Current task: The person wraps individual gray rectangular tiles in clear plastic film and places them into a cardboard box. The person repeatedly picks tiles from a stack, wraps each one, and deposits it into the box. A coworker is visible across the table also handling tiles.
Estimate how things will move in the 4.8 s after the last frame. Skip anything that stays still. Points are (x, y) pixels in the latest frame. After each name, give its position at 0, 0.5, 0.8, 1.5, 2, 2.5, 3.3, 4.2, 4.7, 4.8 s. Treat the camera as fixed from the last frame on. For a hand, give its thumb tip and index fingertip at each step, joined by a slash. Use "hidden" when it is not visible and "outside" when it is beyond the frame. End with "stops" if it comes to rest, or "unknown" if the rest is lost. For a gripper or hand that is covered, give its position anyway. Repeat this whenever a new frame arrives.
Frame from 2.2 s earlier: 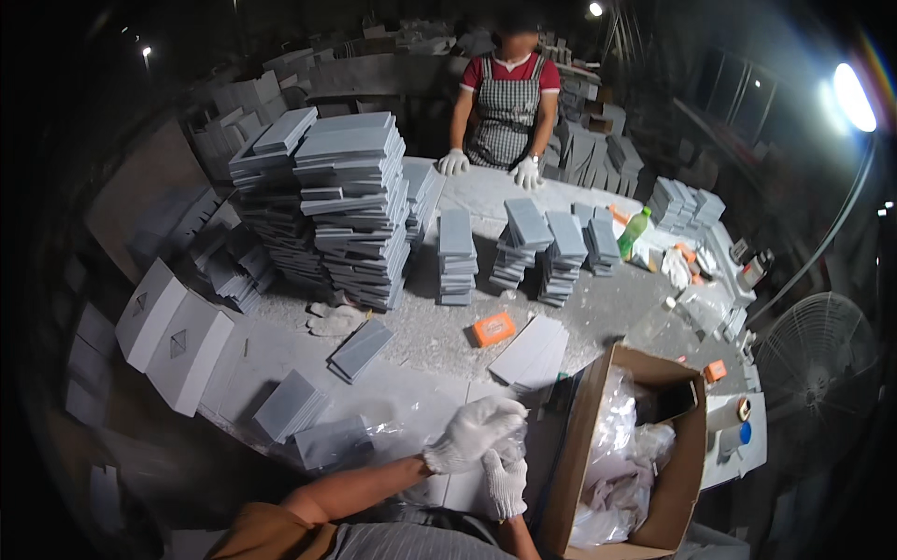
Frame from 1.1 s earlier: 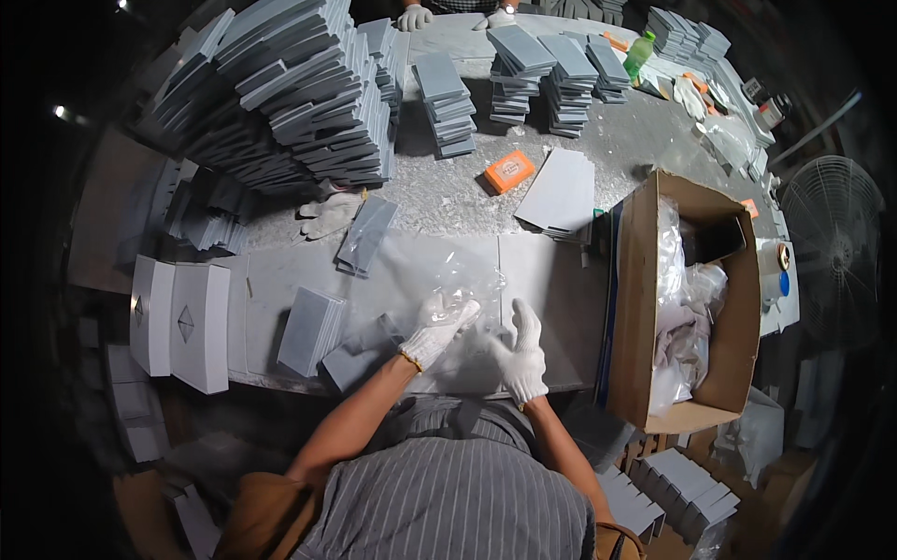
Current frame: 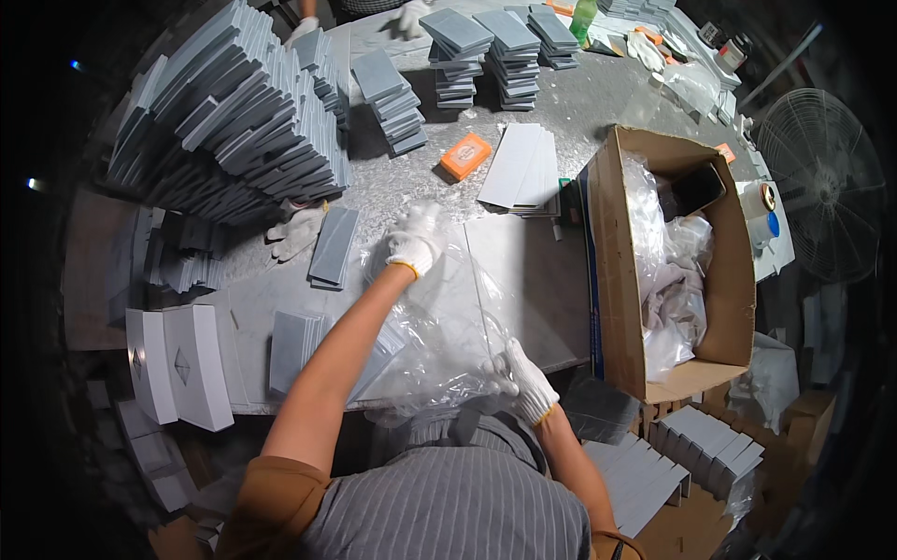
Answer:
clear plastic film: (442, 329) (487, 329) (493, 339) (506, 356) (521, 352) (515, 333) (565, 413) (668, 427) (664, 441) (660, 437)
crumpled clear plastic film: (643, 217) (643, 217) (643, 217) (643, 217) (643, 217) (643, 217) (643, 217) (728, 180) (702, 302) (697, 316)
left hand: (436, 233)/(428, 213) (488, 255)/(491, 240) (519, 317)/(527, 284) (508, 321)/(521, 288) (470, 286)/(470, 234) (449, 248)/(444, 239) (618, 400)/(634, 384) (718, 156)/(723, 151) (706, 271)/(711, 265) (701, 287)/(707, 280)
right hand: (512, 339)/(501, 365) (536, 397)/(520, 408) (546, 403)/(532, 408) (556, 417)/(577, 405) (574, 394)/(562, 394) (558, 396)/(561, 393) (584, 432)/(583, 418) (670, 440)/(686, 431) (674, 432)/(694, 424) (661, 431)/(684, 424)

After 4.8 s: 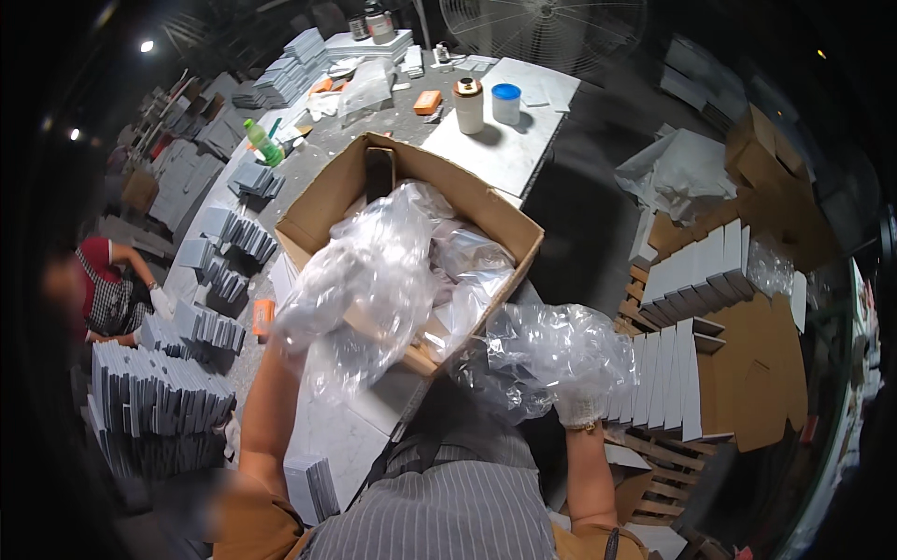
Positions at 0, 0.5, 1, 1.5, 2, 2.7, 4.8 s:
clear plastic film: (549, 358) (557, 444) (603, 536) outside outside outside outside
crumpled clear plastic film: (364, 291) (442, 394) (571, 463) (641, 501) (696, 518) (697, 554) (764, 500)
left hand: (344, 273)/(364, 254) (447, 350)/(457, 345) (557, 438)/(572, 427) (652, 463)/(661, 451) (729, 491)/(739, 487) (735, 542)/(739, 546) (774, 455)/(783, 452)
right hand: (544, 354)/(562, 325) (560, 416)/(579, 394) (624, 538)/(614, 529) (641, 557)/(637, 554) outside/(710, 554) outside/(723, 546) outside

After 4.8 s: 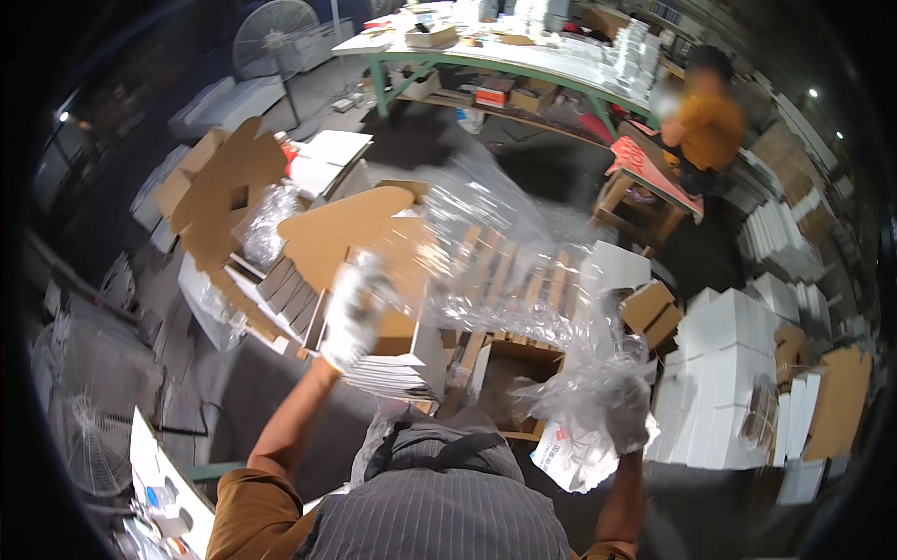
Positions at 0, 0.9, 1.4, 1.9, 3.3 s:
clear plastic film: (589, 367) (316, 291) (278, 237) (282, 242) (259, 229)
crumpled clear plastic film: (491, 259) (316, 291) (278, 237) (282, 242) (259, 229)
left hand: (391, 301)/(389, 282) (288, 287)/(292, 270) (269, 265)/(271, 253) (284, 273)/(286, 267) (239, 260)/(235, 259)
right hand: (599, 391)/(603, 375) (361, 301)/(369, 281) (352, 335)/(358, 329) (358, 345)/(367, 341) (405, 351)/(405, 345)

